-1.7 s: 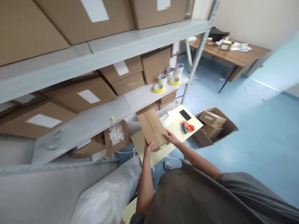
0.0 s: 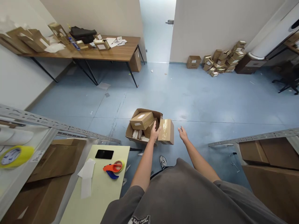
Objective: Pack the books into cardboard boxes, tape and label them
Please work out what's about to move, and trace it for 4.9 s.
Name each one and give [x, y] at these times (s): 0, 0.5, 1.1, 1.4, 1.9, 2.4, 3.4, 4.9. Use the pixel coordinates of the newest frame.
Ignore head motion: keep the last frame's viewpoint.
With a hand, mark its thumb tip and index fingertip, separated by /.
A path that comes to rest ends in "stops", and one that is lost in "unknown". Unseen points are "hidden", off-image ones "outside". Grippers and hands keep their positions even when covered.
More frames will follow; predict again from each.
orange and blue tape dispenser: [113, 169] [113, 169] [113, 169] [113, 169] [117, 169] [120, 167] outside outside
left hand: [161, 127]/[156, 121] [135, 136]/[131, 132] [60, 210]/[55, 204] [56, 214]/[52, 209] [98, 193]/[95, 191] [104, 199]/[102, 196] outside outside
right hand: [178, 127]/[180, 125] [152, 123]/[153, 117] [83, 178]/[85, 166] [77, 184]/[78, 174] [115, 175]/[119, 173] [118, 175]/[119, 170] outside outside

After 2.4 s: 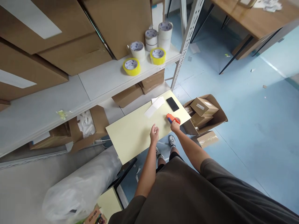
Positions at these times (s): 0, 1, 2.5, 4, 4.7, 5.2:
orange and blue tape dispenser: [172, 119] [149, 114] [109, 83] [110, 80] stops
left hand: [158, 127]/[155, 124] [129, 110]/[138, 110] [97, 119]/[81, 117] [162, 103]/[158, 97] [159, 110]/[155, 105] [144, 112]/[140, 107]
right hand: [169, 123]/[170, 120] [150, 120]/[151, 111] [113, 85]/[111, 83] [180, 99]/[181, 94] [174, 104]/[175, 100] [164, 102]/[163, 96]

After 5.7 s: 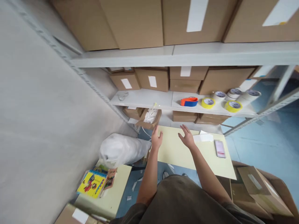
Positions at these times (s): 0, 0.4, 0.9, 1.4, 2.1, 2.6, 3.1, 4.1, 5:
yellow picture book: [92, 184] [92, 184] [92, 184] [92, 184] [94, 185] [85, 195] [80, 183] [192, 136] [186, 132]
left hand: [162, 131]/[159, 125] [146, 145]/[143, 140] [146, 153]/[140, 149] [115, 173]/[111, 170] [97, 194]/[95, 197] [84, 202]/[89, 198] [76, 199]/[80, 188] [182, 144]/[181, 135] [177, 137]/[179, 127]
right hand: [179, 133]/[180, 126] [165, 134]/[164, 128] [162, 139]/[159, 133] [131, 156]/[126, 150] [106, 184]/[104, 179] [100, 186]/[97, 180] [94, 179]/[95, 171] [199, 146]/[200, 139] [192, 141]/[192, 134]

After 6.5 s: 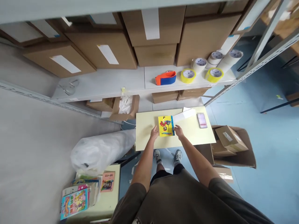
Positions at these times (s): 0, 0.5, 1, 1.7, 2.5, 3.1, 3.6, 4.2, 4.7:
orange and blue tape dispenser: [166, 78] [166, 78] [166, 78] [166, 78] [163, 79] [164, 83] [177, 116] [188, 131] [194, 130]
yellow picture book: [166, 126] [162, 126] [141, 123] stops
right hand: [173, 128]/[174, 126] [168, 131]/[168, 131] [145, 127]/[146, 125] [177, 119]/[178, 114] [167, 82]/[166, 76] [170, 89]/[166, 86] [180, 122]/[178, 121] [191, 135]/[188, 132] [184, 127]/[183, 123]

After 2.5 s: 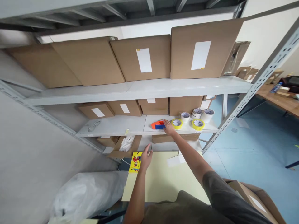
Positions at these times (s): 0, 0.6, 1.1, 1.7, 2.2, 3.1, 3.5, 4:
orange and blue tape dispenser: [159, 125] [160, 128] [170, 160] [186, 181] [192, 182] stops
left hand: [152, 150]/[151, 144] [141, 155]/[141, 148] [143, 165]/[145, 159] [158, 180]/[159, 173] [144, 185]/[144, 178] outside outside/[67, 223] outside
right hand: [161, 128]/[161, 123] [163, 133]/[160, 131] [171, 167]/[170, 165] [189, 187]/[186, 182] [177, 174]/[177, 168] [82, 204]/[84, 194] [80, 211]/[83, 202] outside

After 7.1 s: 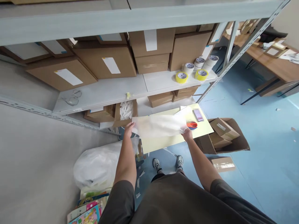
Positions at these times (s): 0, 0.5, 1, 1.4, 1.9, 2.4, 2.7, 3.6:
yellow picture book: [147, 125] [147, 125] [147, 125] [147, 125] [147, 125] [142, 124] [142, 121] [154, 136]
white foam wrapping sheet: [159, 126] [164, 131] [169, 135] [168, 136] [167, 136] [169, 134] stops
right hand: [185, 128]/[184, 126] [188, 130]/[189, 127] [195, 127]/[197, 126] [177, 137]/[175, 132] [164, 134]/[162, 129] [151, 132]/[150, 127] [155, 135]/[156, 127] [161, 138]/[161, 134]

